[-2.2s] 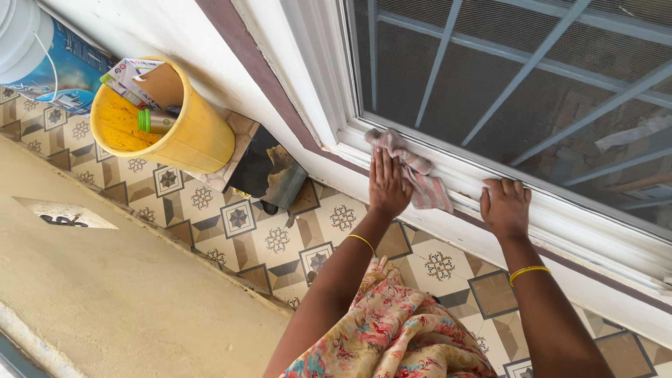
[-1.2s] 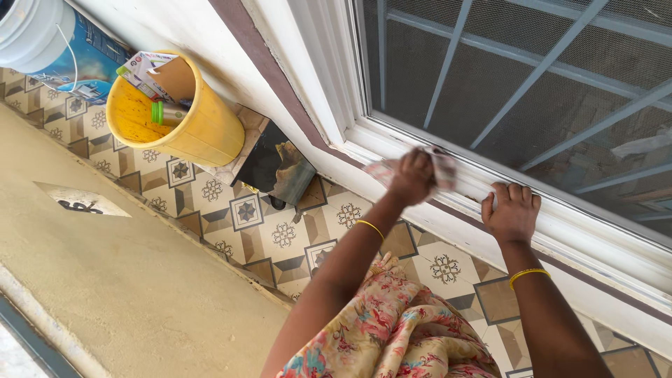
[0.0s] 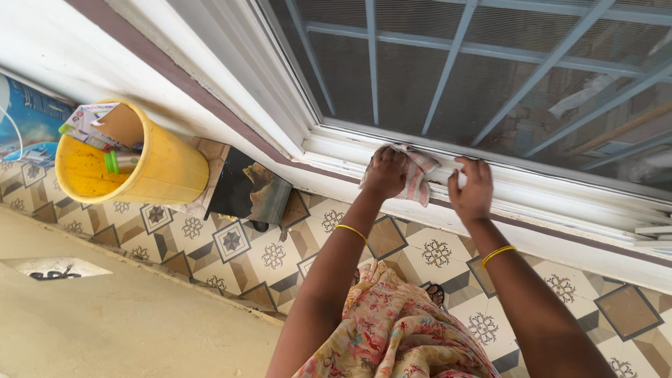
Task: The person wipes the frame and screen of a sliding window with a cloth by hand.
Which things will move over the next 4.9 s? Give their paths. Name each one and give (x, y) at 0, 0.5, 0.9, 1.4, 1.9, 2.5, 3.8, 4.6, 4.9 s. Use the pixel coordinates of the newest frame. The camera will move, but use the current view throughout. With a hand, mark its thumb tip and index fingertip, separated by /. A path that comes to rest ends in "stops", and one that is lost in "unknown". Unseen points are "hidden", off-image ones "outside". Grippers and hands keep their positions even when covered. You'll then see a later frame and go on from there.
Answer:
pink and white striped cloth: (412, 171) (439, 177) (444, 185) (566, 208) (584, 206) (452, 179) (386, 167) (334, 148) (363, 159)
left hand: (405, 173)/(400, 152) (369, 178)/(361, 138) (365, 178)/(357, 145) (395, 182)/(369, 142) (425, 177)/(380, 137) (426, 181)/(383, 139) (371, 174)/(376, 159) (351, 173)/(334, 143) (374, 166)/(346, 147)
right hand: (451, 173)/(451, 163) (429, 182)/(446, 160) (438, 181)/(455, 170) (543, 201)/(571, 190) (540, 220)/(592, 200) (464, 202)/(460, 189) (455, 187)/(462, 171) (457, 186)/(462, 170) (445, 180)/(446, 167)

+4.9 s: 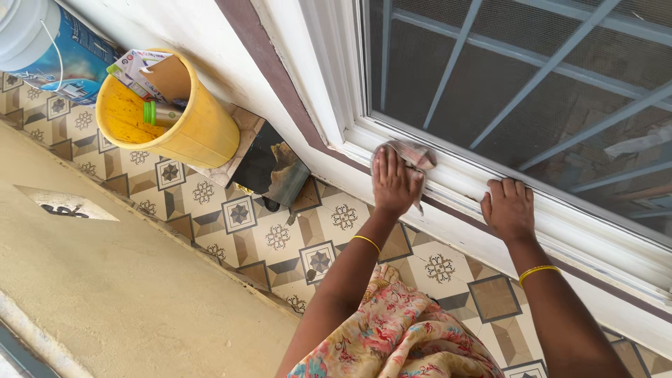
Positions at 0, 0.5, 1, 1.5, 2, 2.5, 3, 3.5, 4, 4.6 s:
pink and white striped cloth: (407, 163) (339, 155) (425, 185) (446, 182) (566, 238) (553, 236) (594, 252) (563, 235) (536, 218) (458, 198)
left hand: (418, 172)/(392, 148) (391, 135)/(366, 127) (472, 192)/(466, 174) (427, 172)/(427, 152) (440, 184)/(425, 147) (484, 216)/(474, 172) (482, 213)/(474, 170) (470, 209)/(472, 172) (478, 224)/(491, 191) (438, 200)/(450, 188)
right hand: (488, 198)/(492, 186) (485, 195)/(490, 185) (485, 196)/(490, 183) (448, 199)/(463, 173) (588, 237)/(610, 228) (565, 231)/(592, 220) (610, 246)/(650, 245) (545, 249)/(575, 233) (521, 226)/(536, 215) (513, 216)/(526, 200)

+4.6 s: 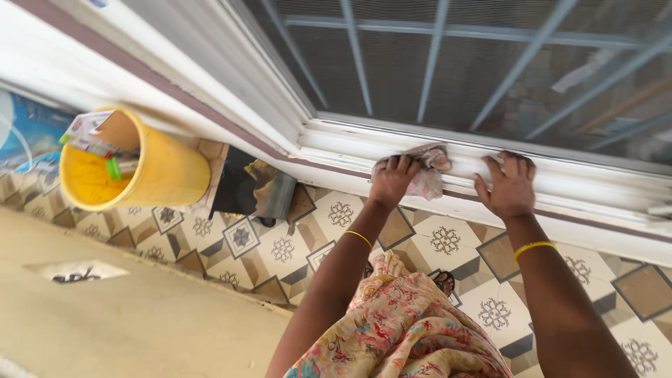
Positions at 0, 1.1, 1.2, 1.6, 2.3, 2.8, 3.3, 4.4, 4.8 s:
pink and white striped cloth: (423, 169) (299, 153) (297, 154) (367, 167) (406, 165) (526, 192) (567, 202) (599, 202) (493, 166)
left hand: (405, 176)/(413, 161) (342, 128)/(316, 125) (342, 128)/(316, 126) (407, 154)/(389, 141) (380, 172)/(369, 137) (389, 178)/(378, 141) (448, 189)/(444, 153) (440, 189)/(440, 156) (459, 203)/(460, 174)
right hand: (476, 176)/(486, 157) (481, 180)/(488, 164) (481, 180)/(488, 163) (480, 181)/(486, 162) (412, 165)/(418, 143) (532, 185)/(547, 172) (585, 183)/(616, 174) (579, 219)/(596, 197) (481, 193)/(477, 176)

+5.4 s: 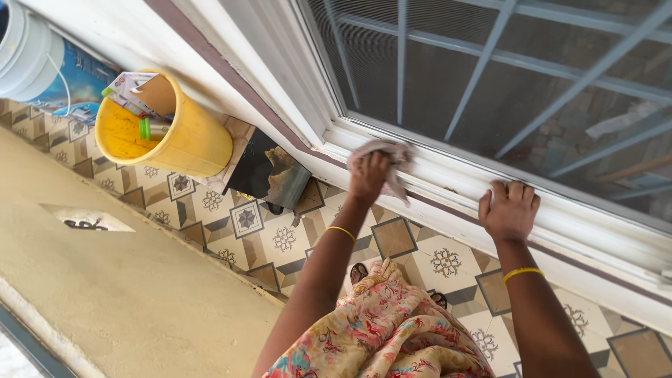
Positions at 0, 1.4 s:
pink and white striped cloth: (386, 162) (456, 194)
left hand: (386, 173)/(385, 154) (441, 174)/(452, 149)
right hand: (486, 194)/(492, 185) (460, 202)/(487, 166)

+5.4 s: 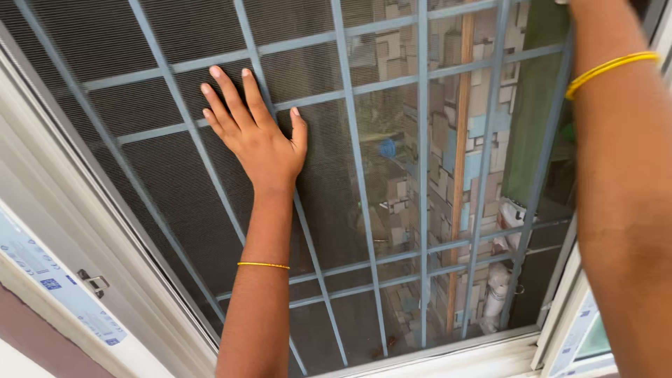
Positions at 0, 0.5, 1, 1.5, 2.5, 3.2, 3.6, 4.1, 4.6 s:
pink and white striped cloth: hidden (342, 89) (460, 51) (301, 115) (413, 218) (569, 146) (449, 220) (537, 229) (531, 258)
left hand: (292, 107)/(245, 73) (281, 115)/(240, 81) (359, 138)/(376, 102) (297, 135)/(283, 89) (428, 206)/(404, 174) (345, 268)/(371, 229) (345, 260)/(358, 227) (349, 258)/(357, 227) (356, 257)/(364, 226)

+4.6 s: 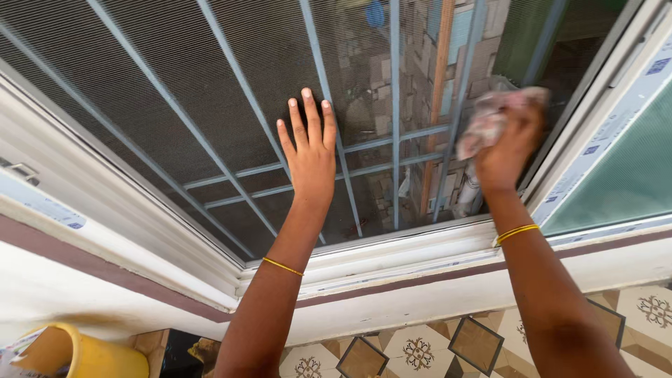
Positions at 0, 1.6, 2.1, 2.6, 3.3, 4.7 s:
pink and white striped cloth: (496, 118) (222, 186) (223, 211) (258, 252) (348, 201) (532, 106)
left hand: (317, 135)/(322, 99) (258, 184)/(233, 174) (252, 213)/(240, 201) (275, 242)/(246, 247) (357, 212)/(338, 180) (338, 222)/(315, 182)
right hand: (478, 131)/(502, 107) (386, 118)/(386, 83) unknown

